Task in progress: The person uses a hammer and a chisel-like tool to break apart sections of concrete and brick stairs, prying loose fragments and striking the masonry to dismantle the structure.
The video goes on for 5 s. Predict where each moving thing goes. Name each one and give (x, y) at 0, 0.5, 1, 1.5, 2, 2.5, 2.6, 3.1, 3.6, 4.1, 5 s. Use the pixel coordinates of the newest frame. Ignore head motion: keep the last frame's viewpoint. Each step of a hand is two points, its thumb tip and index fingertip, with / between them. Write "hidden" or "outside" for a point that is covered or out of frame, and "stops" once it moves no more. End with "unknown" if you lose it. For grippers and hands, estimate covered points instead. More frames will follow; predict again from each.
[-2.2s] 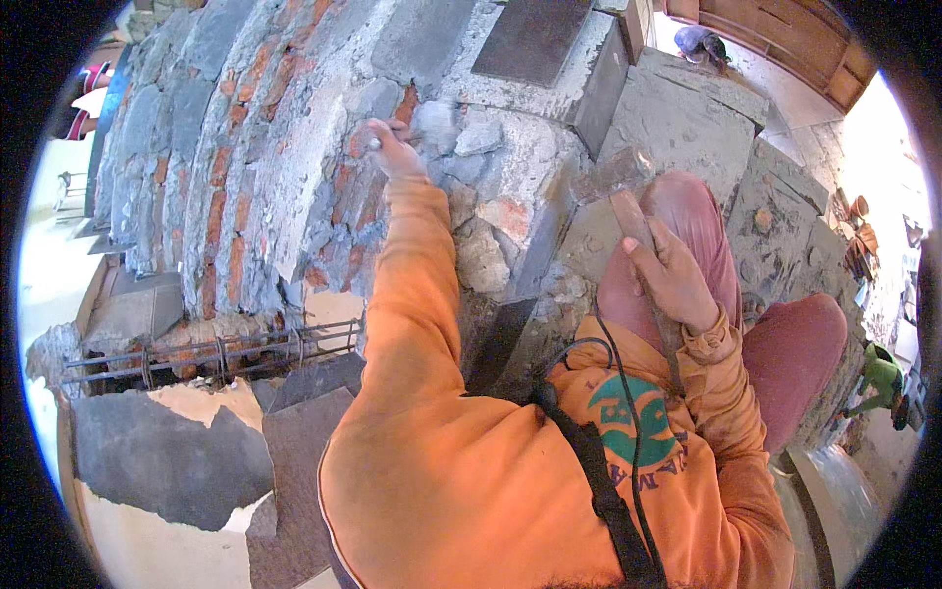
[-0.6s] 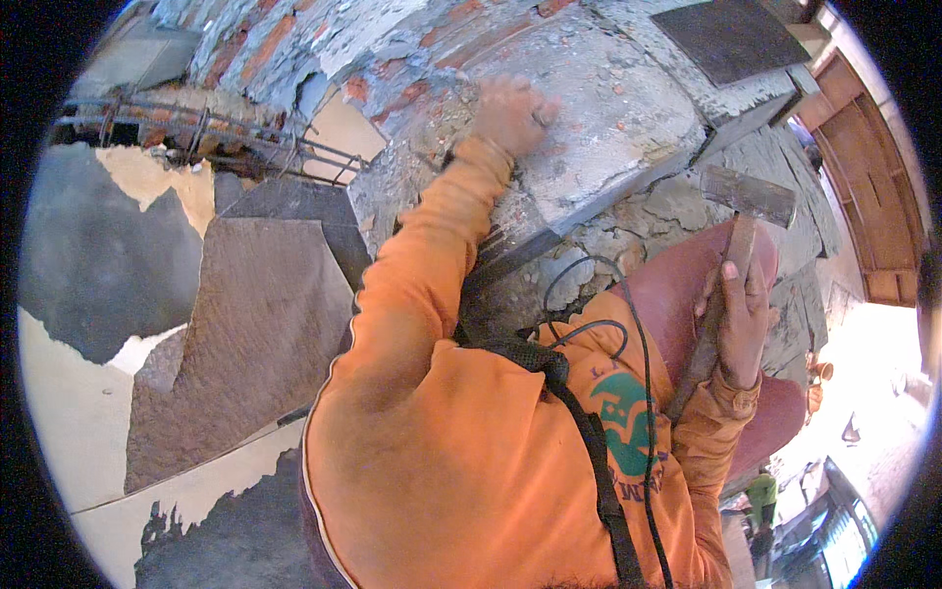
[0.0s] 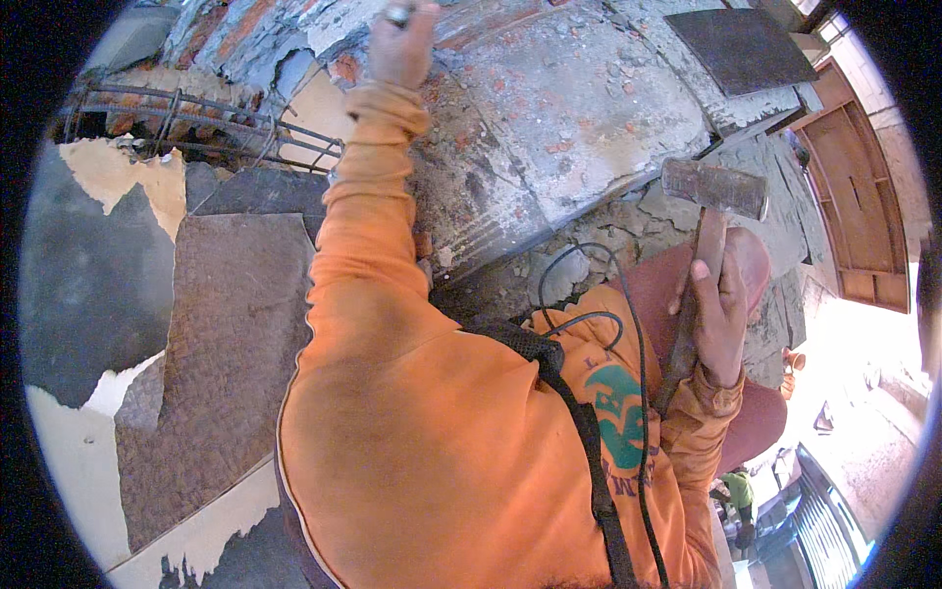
wooden-handled sledge hammer: (706, 258) (662, 273) (656, 266) (659, 257) (608, 177) (572, 91) (566, 106) (601, 103) (583, 109) (568, 121) (562, 124)
metal chisel: (395, 21) (387, 83) (477, 96) (485, 81) (477, 62) (463, 52) (480, 51) (465, 54) (473, 50) (456, 59) (462, 55)
left hand: (436, 6)/(437, 12) (411, 67)/(412, 64) (505, 95)/(499, 87) (525, 72)/(502, 72) (507, 62)/(497, 55) (484, 33)/(475, 48) (503, 41)/(492, 52) (488, 41)/(476, 52) (492, 35)/(481, 49) (482, 42)/(469, 48) (490, 43)/(475, 51)
right hand: (700, 261)/(694, 243) (652, 272)/(650, 244) (649, 263)/(648, 248) (650, 263)/(647, 244) (599, 155)/(597, 159) (552, 55)/(558, 61) (554, 72)/(556, 82) (581, 63)/(579, 78) (544, 78)/(557, 69) (551, 70)/(557, 96) (550, 75)/(552, 92)

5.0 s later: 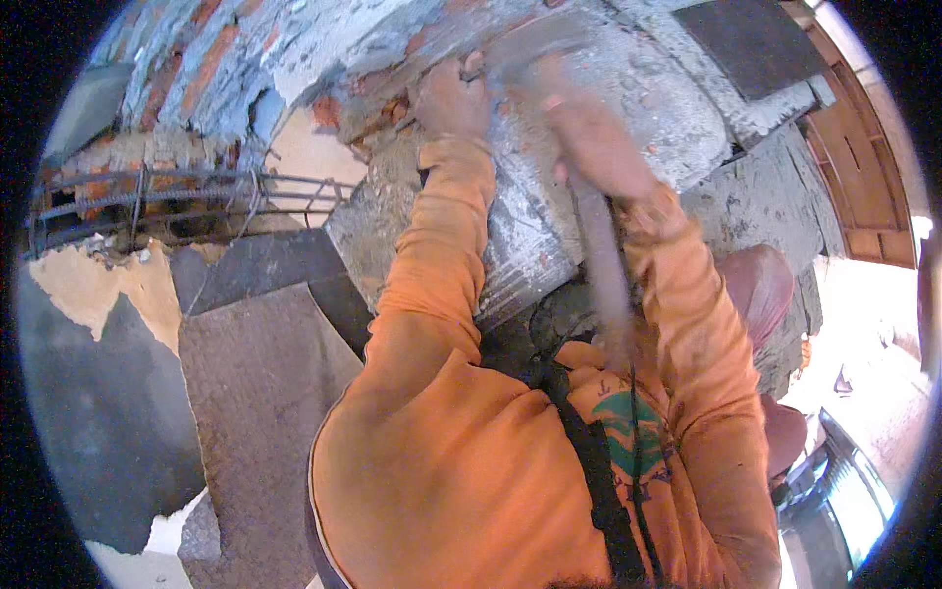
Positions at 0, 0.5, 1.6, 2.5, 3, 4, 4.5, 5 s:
wooden-handled sledge hammer: (577, 159) (696, 226) (589, 163) (695, 276) (699, 275) (494, 71) (517, 82) (589, 157)
metal chisel: (449, 80) (420, 96) (336, 148) (359, 116) (367, 71) (394, 50) (399, 61) (490, 149)
left hand: (480, 64)/(463, 73) (451, 68)/(441, 64) (338, 105)/(356, 118) (398, 99)/(392, 87) (413, 68)/(408, 61) (437, 46)/(413, 46) (433, 35)/(412, 37) (494, 148)/(505, 135)
right hand: (560, 104)/(560, 120) (688, 191)/(675, 200) (570, 134)/(574, 145) (695, 255)/(685, 248) (695, 268)/(689, 259) (456, 63)/(486, 28) (476, 71)/(517, 49) (568, 169)/(586, 142)

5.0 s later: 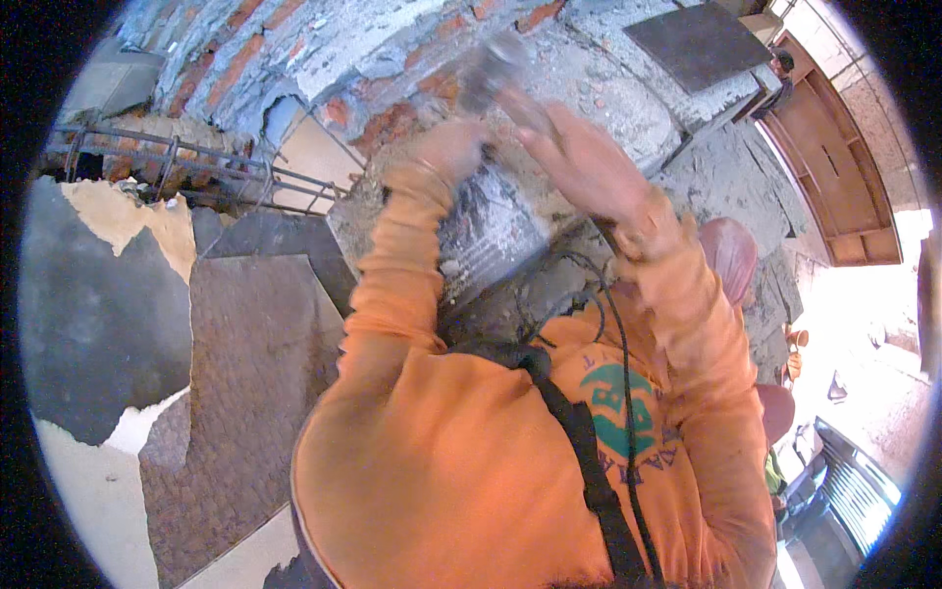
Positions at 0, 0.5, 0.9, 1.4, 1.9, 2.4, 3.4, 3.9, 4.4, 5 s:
wooden-handled sledge hammer: (542, 133) (656, 245) (684, 260) (713, 278) (714, 211) (709, 175) (685, 190) (662, 207) (683, 202) (661, 222)
metal chisel: (468, 147) (412, 124) (515, 162) (579, 170) (544, 136) (536, 131) (539, 139) (544, 142) (537, 132) (529, 131)
left hand: (472, 146)/(481, 136) (422, 130)/(431, 126) (555, 177)/(571, 169) (630, 172)/(613, 161) (587, 114)/(567, 119) (576, 117)/(559, 112) (578, 127)/(562, 121) (582, 133)/(572, 119) (573, 143)/(554, 127) (543, 145)/(528, 138)
right hand: (524, 139)/(540, 125) (649, 235)/(652, 233) (678, 257)/(677, 245) (711, 268)/(699, 250) (712, 188)/(699, 185) (714, 131)/(690, 132) (677, 147)/(663, 165) (649, 161)/(643, 175) (685, 145)/(669, 163) (655, 142)/(639, 159)

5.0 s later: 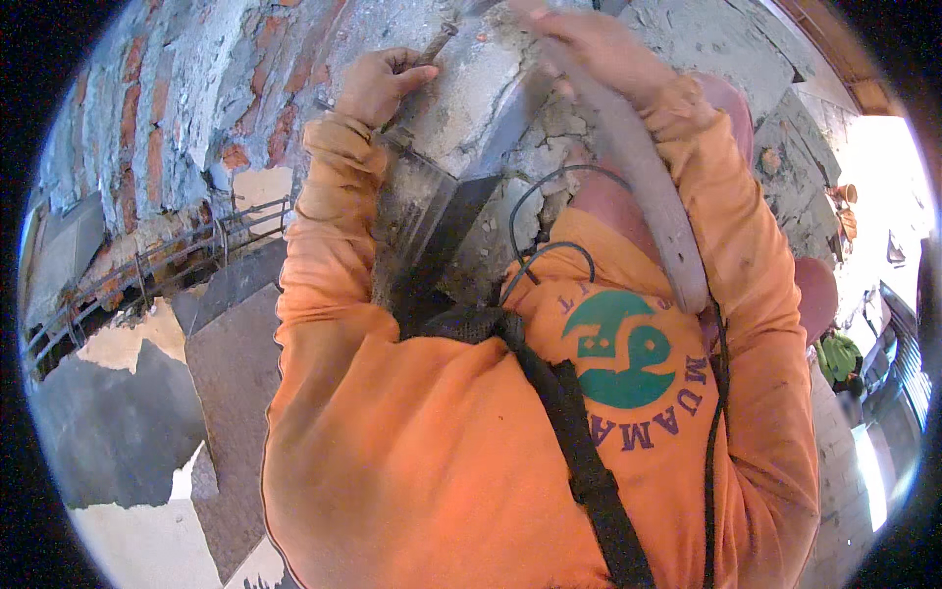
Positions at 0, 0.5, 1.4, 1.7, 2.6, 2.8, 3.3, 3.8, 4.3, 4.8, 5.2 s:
wooden-handled sledge hammer: (601, 103) (570, 99) (564, 106) (572, 104) (582, 98) (563, 81) (570, 36) (555, 56) stops
metal chisel: (419, 62) (441, 52) (427, 76) stops
dusty dark grooved stair tile: (390, 206) (390, 206) (381, 203) (384, 198) (386, 196) (374, 189) (335, 220) (337, 218) (376, 197) hidden hidden
left hand: (436, 71)/(424, 68) (451, 63)/(441, 64) (361, 113)/(358, 112) (358, 114)/(356, 112) (413, 98)/(407, 92) (320, 131)/(318, 126) (377, 116)/(349, 111) (319, 140)/(298, 126) (317, 141)/(311, 134) (354, 85)/(330, 63) (512, 95)/(458, 58)
right hand: (540, 11)/(547, 37) (534, 32)/(546, 42) (524, 45)/(532, 67) (529, 41)/(533, 68) (540, 33)/(542, 60) (506, 27)/(510, 46) (492, 7)/(531, 3) (442, 178)/(454, 138) (421, 196)/(441, 188) outside outside

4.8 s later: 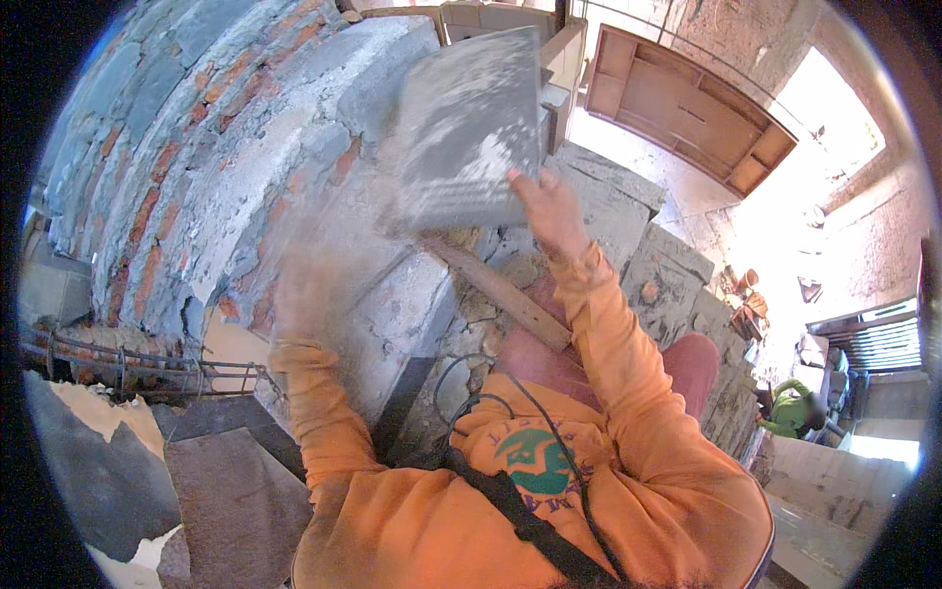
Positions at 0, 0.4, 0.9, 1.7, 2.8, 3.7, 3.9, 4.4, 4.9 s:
wooden-handled sledge hammer: (478, 275) (478, 275) (478, 275) (492, 258) (697, 220) (717, 281) (718, 313) (718, 314) (703, 344)
metal chisel: (383, 274) (383, 274) (383, 274) (383, 274) (383, 274) (383, 274) (383, 274) (383, 274) (382, 350)
dusty dark grooved stair tile: (468, 133) (523, 108) (504, 119) (502, 238) stops
left hand: (328, 280)/(312, 258) (439, 294)/(402, 267) (456, 305)/(413, 277) (431, 320)/(389, 299) (415, 330)/(379, 305) (423, 304)/(376, 285) (423, 301)/(376, 284) (394, 272)/(376, 246) (419, 304)/(415, 297)
right hand: (512, 176)/(513, 190) (558, 125)/(555, 131) (563, 137)/(559, 149) (481, 265)/(481, 251) (685, 241)/(686, 229) (695, 304)/(702, 285) (689, 331)/(702, 311) (688, 325)/(702, 299) (687, 355)/(699, 317)

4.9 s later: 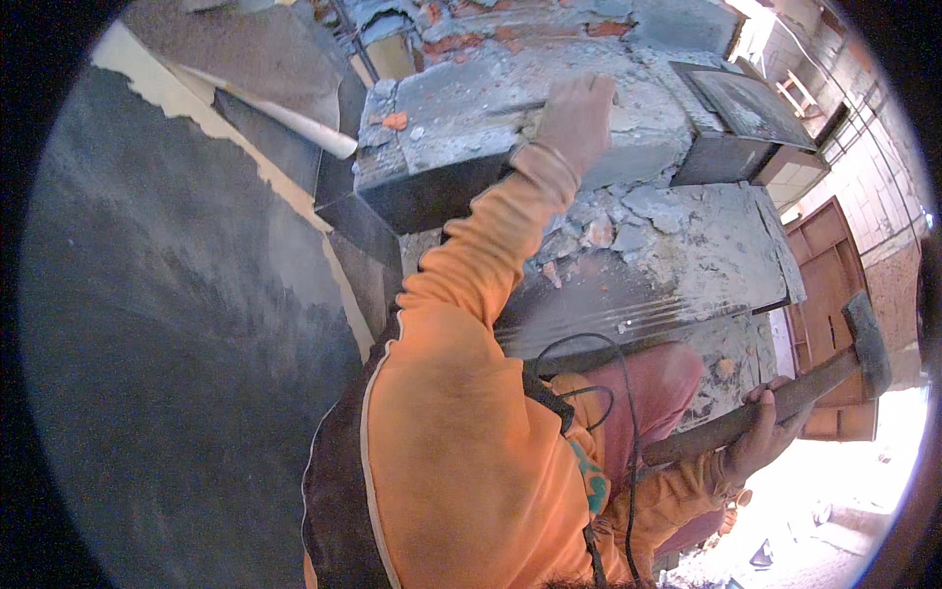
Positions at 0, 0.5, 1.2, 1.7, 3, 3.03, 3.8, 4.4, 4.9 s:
wooden-handled sledge hammer: (795, 395) (735, 361) (613, 246) (582, 209) (582, 221) (592, 215) (595, 225) (599, 218) (565, 212)
metal chisel: (545, 105) (489, 142) (484, 142) (481, 140) (486, 139) (489, 135) (489, 138) (498, 132) (488, 135)
left hand: (608, 109)/(611, 101) (531, 136)/(536, 122) (528, 136)/(527, 122) (525, 130)/(518, 117) (528, 128)/(509, 115) (528, 125)/(508, 111) (519, 135)/(508, 114) (518, 142)/(507, 128) (518, 142)/(507, 131)
right hand: (771, 395)/(798, 376) (707, 373)/(728, 354) (603, 264)/(609, 248) (578, 201)/(572, 201) (578, 200)/(569, 205) (586, 198)/(576, 202) (588, 203)/(580, 211) (584, 198)/(573, 211) (566, 189)/(560, 205)

